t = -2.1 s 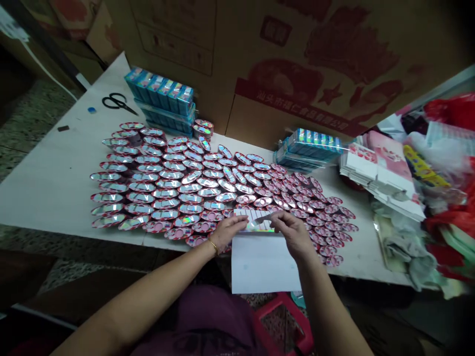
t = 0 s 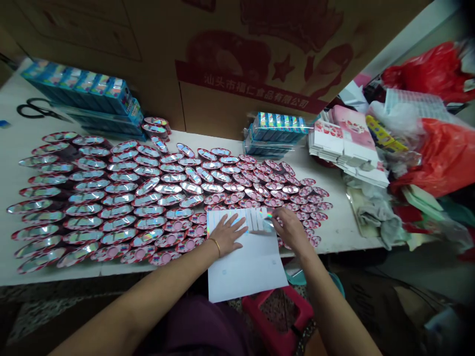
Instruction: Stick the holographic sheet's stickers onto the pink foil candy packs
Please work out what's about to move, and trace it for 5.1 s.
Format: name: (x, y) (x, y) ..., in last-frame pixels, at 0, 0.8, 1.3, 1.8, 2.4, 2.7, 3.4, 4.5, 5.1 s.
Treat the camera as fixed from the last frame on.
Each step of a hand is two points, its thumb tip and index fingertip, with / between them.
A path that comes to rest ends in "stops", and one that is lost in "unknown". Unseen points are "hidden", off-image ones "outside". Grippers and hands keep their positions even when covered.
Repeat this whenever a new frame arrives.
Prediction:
white backing sheet with a row of holographic stickers: (243, 253) (242, 256) (242, 256) (242, 256) (242, 256) (242, 256) (261, 238) (259, 235) (259, 235)
small holographic sticker: (269, 220) (169, 252) (137, 258) (137, 257) (137, 258) hidden hidden hidden hidden
small holographic sticker: hidden hidden hidden hidden hidden hidden (267, 200) (144, 271) (106, 258)
left hand: (242, 247)/(248, 229) (160, 247)/(165, 247) (126, 259)/(129, 258) (126, 260)/(130, 258) (120, 274)/(131, 262) (189, 234)/(196, 224) (256, 236)/(259, 219) (124, 280)/(138, 273) (90, 260)/(97, 257)
right hand: (273, 219)/(271, 219) (175, 253)/(181, 255) (148, 256)/(150, 260) (149, 252)/(149, 257) (155, 266)/(149, 255) (264, 212)/(257, 203) (268, 198)/(260, 195) (155, 265)/(164, 263) (121, 254)/(123, 257)

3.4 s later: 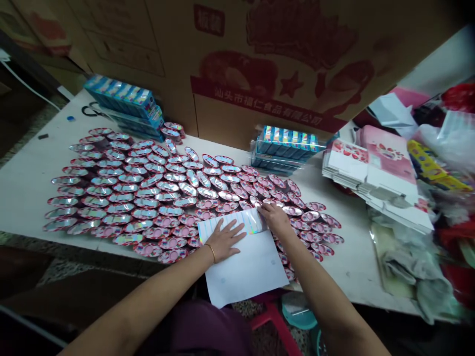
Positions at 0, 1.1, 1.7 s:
small holographic sticker: (260, 217) (116, 255) (100, 236)
left hand: (239, 253)/(247, 234) (96, 258)/(113, 256) (88, 234)/(95, 234)
right hand: (262, 215)/(255, 210) (125, 252)/(135, 253) (111, 236)/(113, 239)

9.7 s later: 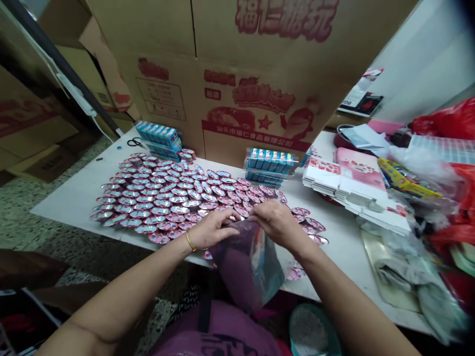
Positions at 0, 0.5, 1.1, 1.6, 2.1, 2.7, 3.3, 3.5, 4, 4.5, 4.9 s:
full holographic sticker sheet: (249, 262) (215, 232) (220, 241) (218, 237) (214, 233) (216, 229) (213, 226) (212, 226) (212, 231) stops
left hand: (238, 232)/(243, 225) (207, 206)/(213, 202) (222, 221)/(227, 216) (217, 220)/(221, 217) (216, 219)/(221, 216) (209, 212)/(216, 209) (208, 210)/(213, 210) (207, 208)/(214, 205) (204, 214)/(213, 216) (205, 216)/(208, 218) (204, 213)/(201, 220)
right hand: (248, 214)/(249, 217) (227, 214)/(232, 208) (230, 224)/(232, 217) (225, 231)/(231, 223) (220, 227)/(226, 225) (226, 221)/(227, 224) (223, 220)/(227, 223) (223, 222)/(227, 225) (224, 227)/(227, 229) (221, 224)/(225, 227) (218, 225)/(226, 230)

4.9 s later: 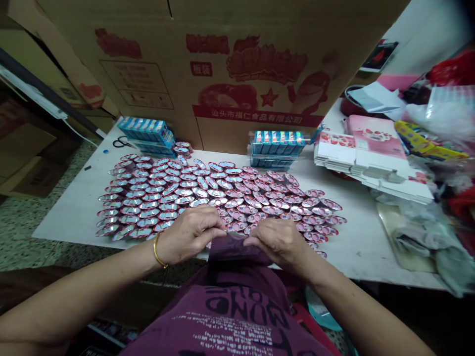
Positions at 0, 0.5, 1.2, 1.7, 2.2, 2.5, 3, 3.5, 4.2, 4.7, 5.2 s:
full holographic sticker sheet: (237, 249) (243, 248) (253, 249) (265, 258) (264, 252) (266, 256) (258, 248) (257, 241) (266, 230) (432, 266) (382, 243)
full holographic sticker sheet: hidden hidden hidden hidden hidden hidden hidden hidden hidden (449, 273) (393, 241)
left hand: (227, 231)/(224, 237) (230, 232)/(233, 236) (226, 227)/(225, 234) (254, 236)/(251, 237) (245, 232)/(241, 235) (264, 245)/(258, 236) (261, 235)/(245, 239) (258, 225)/(244, 231) (268, 206)/(261, 211) (273, 183)/(277, 171) (276, 216)/(275, 197)
right hand: (247, 243)/(254, 243) (249, 241)/(252, 234) (260, 238)/(275, 240) (261, 252)/(273, 238) (267, 244)/(278, 242) (262, 242)/(273, 248) (274, 246)/(285, 241) (293, 235)/(292, 215) (294, 232)/(292, 224) outside unknown

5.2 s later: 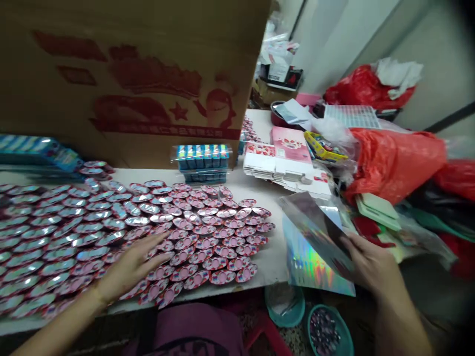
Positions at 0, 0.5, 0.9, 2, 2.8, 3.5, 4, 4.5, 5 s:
full holographic sticker sheet: (287, 249) (239, 237) (210, 250) (196, 267) (179, 269) (181, 264) (181, 264) (181, 264) (185, 261)
left hand: (169, 255)/(174, 229) (180, 223)/(182, 222) (166, 239)/(170, 241) (142, 245)/(149, 244) (121, 247)/(131, 244) (111, 243)/(120, 244) (123, 238)/(128, 241) (139, 242)/(138, 235) (147, 240)/(145, 241)

